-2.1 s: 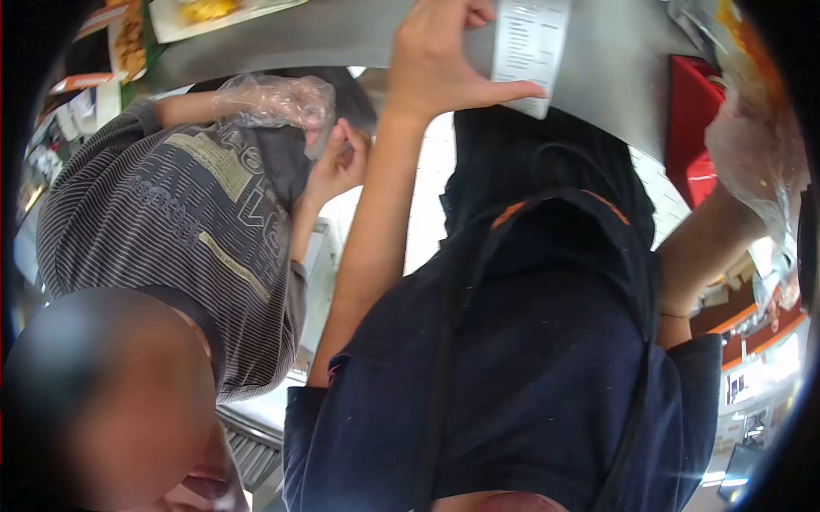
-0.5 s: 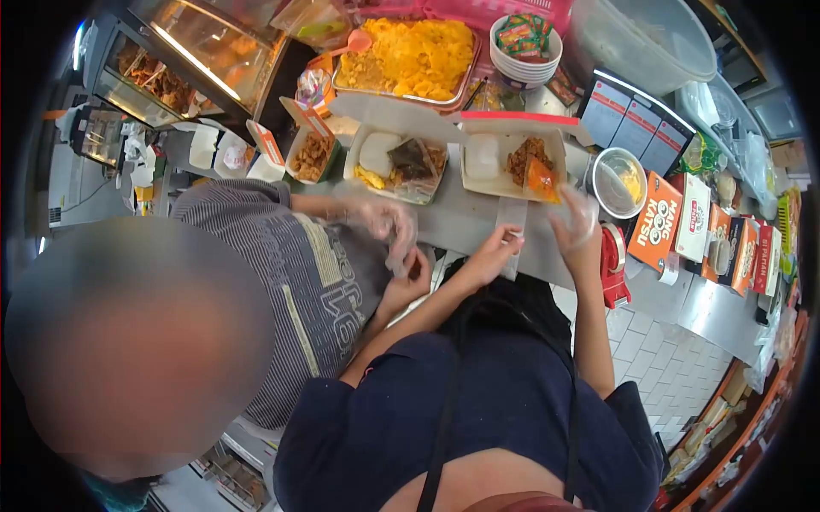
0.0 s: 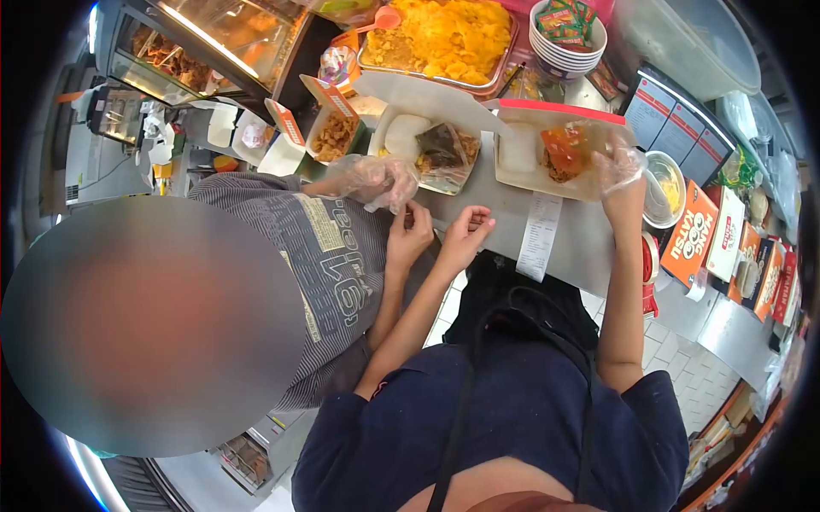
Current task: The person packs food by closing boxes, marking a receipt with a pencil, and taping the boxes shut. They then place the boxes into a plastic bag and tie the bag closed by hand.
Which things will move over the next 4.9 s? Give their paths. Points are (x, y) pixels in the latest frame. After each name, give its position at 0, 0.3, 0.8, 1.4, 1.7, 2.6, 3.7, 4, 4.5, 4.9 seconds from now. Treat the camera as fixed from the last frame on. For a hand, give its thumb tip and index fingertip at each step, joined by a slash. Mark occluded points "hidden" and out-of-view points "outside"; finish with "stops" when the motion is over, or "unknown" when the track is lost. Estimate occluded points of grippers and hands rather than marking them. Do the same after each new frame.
red meal box with rice, egg and seaweed: (425, 147) (425, 147) (425, 147) (425, 147) (425, 147) (428, 141) (494, 201) (489, 198) (473, 210) (460, 205)
left hand: (491, 219)/(487, 210) (503, 232)/(524, 218) (529, 258)/(542, 269) (441, 168)/(434, 147) (445, 164)/(429, 132) (441, 170)/(433, 171) (436, 173)/(433, 162) (445, 175)/(440, 172) (435, 176)/(442, 171) (401, 178)/(410, 174)
right hand: (599, 151)/(611, 134) (572, 221)/(556, 201) (563, 284)/(555, 278) (620, 201)/(615, 158) (605, 298)/(603, 278) (523, 197)/(537, 171) (551, 233)/(558, 226) (533, 222)/(540, 191) (503, 215)/(538, 200) (512, 208)/(545, 198)

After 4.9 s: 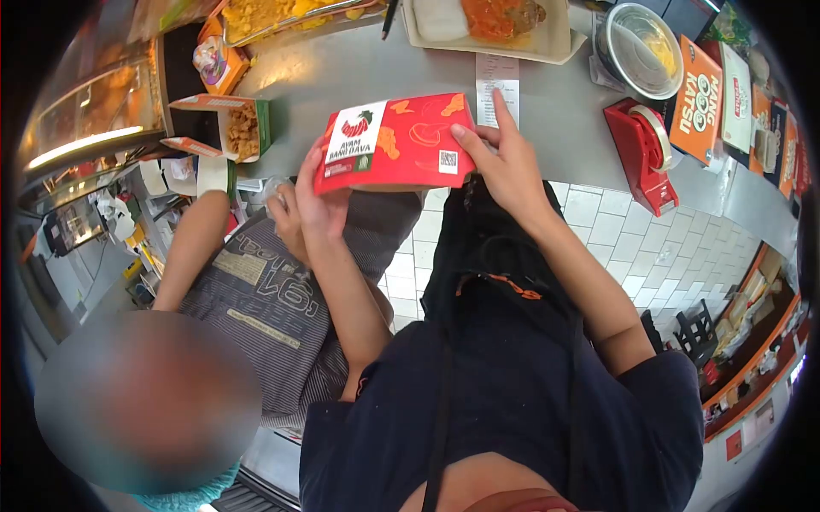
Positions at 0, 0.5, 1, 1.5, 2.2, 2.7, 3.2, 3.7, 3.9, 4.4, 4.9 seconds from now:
red meal box with rice, egg and seaweed: (395, 145) (394, 147) (402, 143) (395, 132) (401, 116) (401, 116) (401, 116) (414, 103) (427, 100) (382, 170) (394, 99)
left hand: (313, 149)/(326, 133) (324, 172)/(341, 159) (349, 154)/(351, 137) (400, 186)/(383, 145) (408, 176)/(412, 164) (657, 230)/(664, 216) (620, 213)/(620, 217) (398, 148)/(388, 112) (407, 146)/(405, 112) (324, 276)/(359, 188) (389, 143)/(377, 123)
right hand: (453, 132)/(498, 95) (442, 133)/(478, 97) (448, 130)/(477, 93) (438, 165)/(411, 140) (495, 175)/(475, 165) (680, 258)/(679, 250) (621, 246)/(612, 244) (462, 192)/(446, 194) (464, 202)/(448, 201) (414, 218)/(455, 207) (565, 181)/(571, 175)

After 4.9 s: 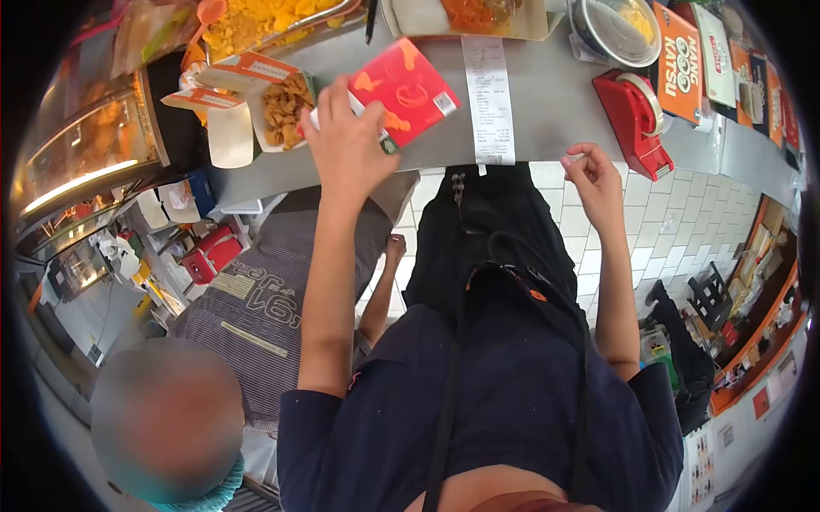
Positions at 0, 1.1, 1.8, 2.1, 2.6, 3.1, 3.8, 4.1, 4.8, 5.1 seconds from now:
red meal box with rice, egg and seaweed: (387, 100) (340, 123) stops
red meal box with rice and chicken: (468, 17) (481, 27) (505, 64) (504, 64) (503, 84) (504, 50) (529, 101) (533, 98) (536, 96) (518, 89)
left hand: (387, 143)/(373, 124) (503, 136)/(488, 104) (425, 39)/(427, 36) (420, 32)/(432, 36) (390, 30)/(370, 7) (461, 37)/(420, 2) (431, 27)/(445, 24) (427, 28)/(443, 25) (471, 79)/(486, 57) (463, 74)/(483, 59)
right hand: (564, 158)/(568, 152) (541, 33)/(545, 44) (576, 81)/(572, 73) (572, 74)/(571, 73) (620, 77)/(626, 67) (553, 68)/(562, 55) (577, 64)/(580, 56) (569, 73)/(594, 51) (547, 97)/(542, 65) (556, 86)/(551, 59)

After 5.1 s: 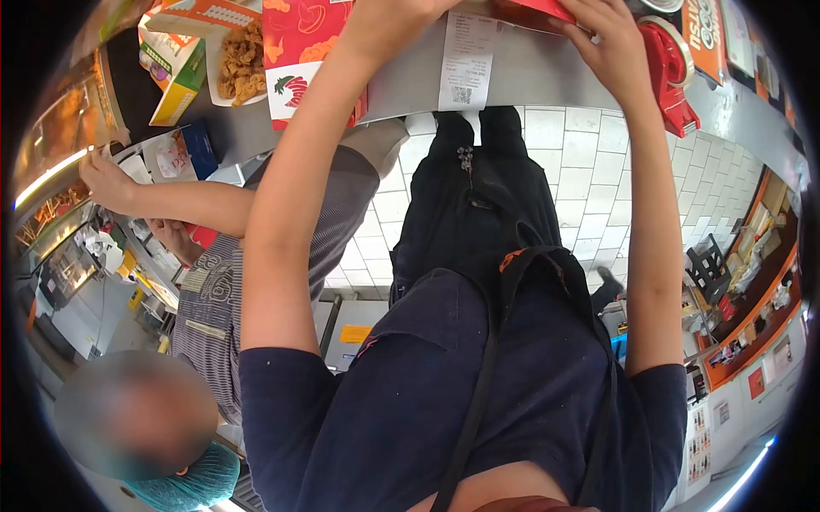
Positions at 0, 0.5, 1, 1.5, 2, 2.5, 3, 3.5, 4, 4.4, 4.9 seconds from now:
red meal box with rice and chicken: (525, 10) outside outside outside outside outside outside outside (206, 162) (261, 47) (286, 81)
long white paper receipt: (466, 61) (466, 61) (466, 61) (466, 61) (466, 61) (466, 61) (466, 61) (466, 61) (364, 1) (388, 81) (382, 79)
left hand: outside (487, 22)/(512, 12) (508, 6)/outside (643, 100)/(637, 95) (677, 143)/(680, 139) outside outside (362, 31)/outside (263, 177)/(207, 187) (309, 102)/(237, 85) (250, 155)/(275, 118)
right hand: (569, 14)/outside (550, 20)/outside (547, 22)/outside (690, 111)/(695, 100) (685, 194)/(683, 188) (523, 75)/(514, 68) (562, 3)/(587, 4) (504, 20)/(529, 8) (373, 25)/(374, 33) (381, 76)/(388, 82) (427, 16)/(424, 10)

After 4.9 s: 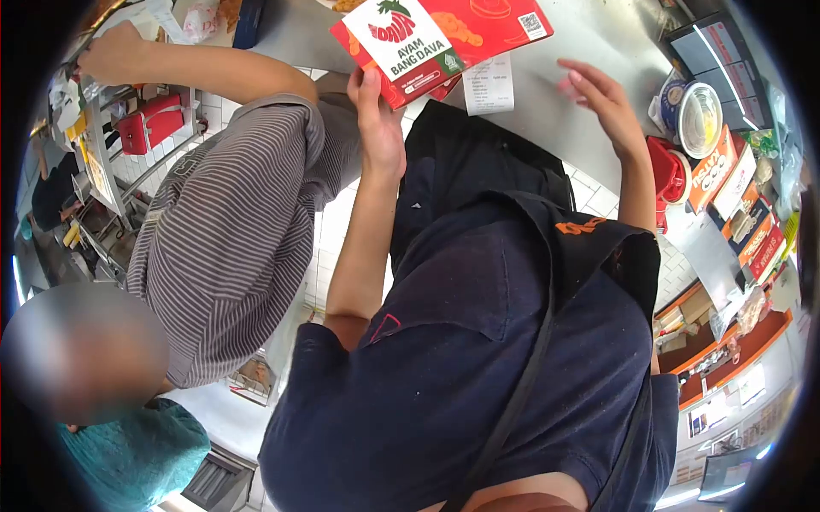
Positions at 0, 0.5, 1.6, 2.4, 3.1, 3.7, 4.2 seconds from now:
red meal box with rice, egg and seaweed: (446, 88) (446, 88) hidden hidden (505, 65) (549, 92) (580, 116)
red meal box with rice and chicken: (442, 36) (437, 49) (537, 12) (537, 12) (532, 19) (657, 82) (627, 74)
long white paper receipt: (488, 83) (490, 103) (538, 94) (562, 87) (570, 79) (634, 137) (627, 139)
black pencil: hidden hidden hidden (587, 171) (656, 68) (710, 277) (652, 140)
left hand: (355, 71)/(378, 50) (397, 56)/(395, 40) (449, 68)/(469, 52) (557, 117)/(569, 95) (427, 47)/(434, 30) (630, 57)/(604, 7) (589, 89)/(569, 43)
right hand: (564, 73)/(554, 59) (506, 142)/(496, 110) (614, 14)/(620, 22) (564, 129)/(572, 135) (637, 28)/(640, 21) (714, 223)/(708, 233) (656, 112)/(659, 125)

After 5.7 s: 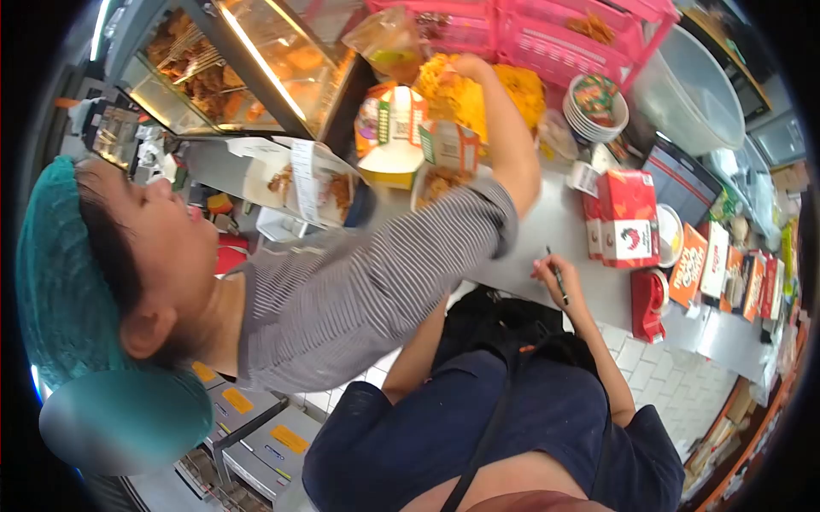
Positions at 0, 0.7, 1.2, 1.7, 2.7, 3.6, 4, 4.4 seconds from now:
red meal box with rice and chicken: (629, 218) (629, 218) (629, 218) (630, 215) (648, 235) (620, 207) stops
black pencil: (557, 275) (530, 231) (540, 241) (540, 220) stops
small green and orange box of fried chicken: (443, 179) (443, 179) (494, 205) (492, 205) stops
left hand: (440, 235)/(416, 227) (450, 219)/(441, 207) (482, 237)/(464, 219) (589, 176)/(591, 183) (571, 159)/(573, 166) (473, 168)/(435, 154) (454, 192)/(457, 172) (455, 188)/(443, 162)
right hand: (536, 260)/(539, 270) (516, 223)/(520, 209) (549, 236)/(544, 216) (614, 246)/(651, 222) (647, 263)/(658, 244) (502, 172)/(508, 140) (483, 163)/(480, 135) (492, 237)/(529, 191)

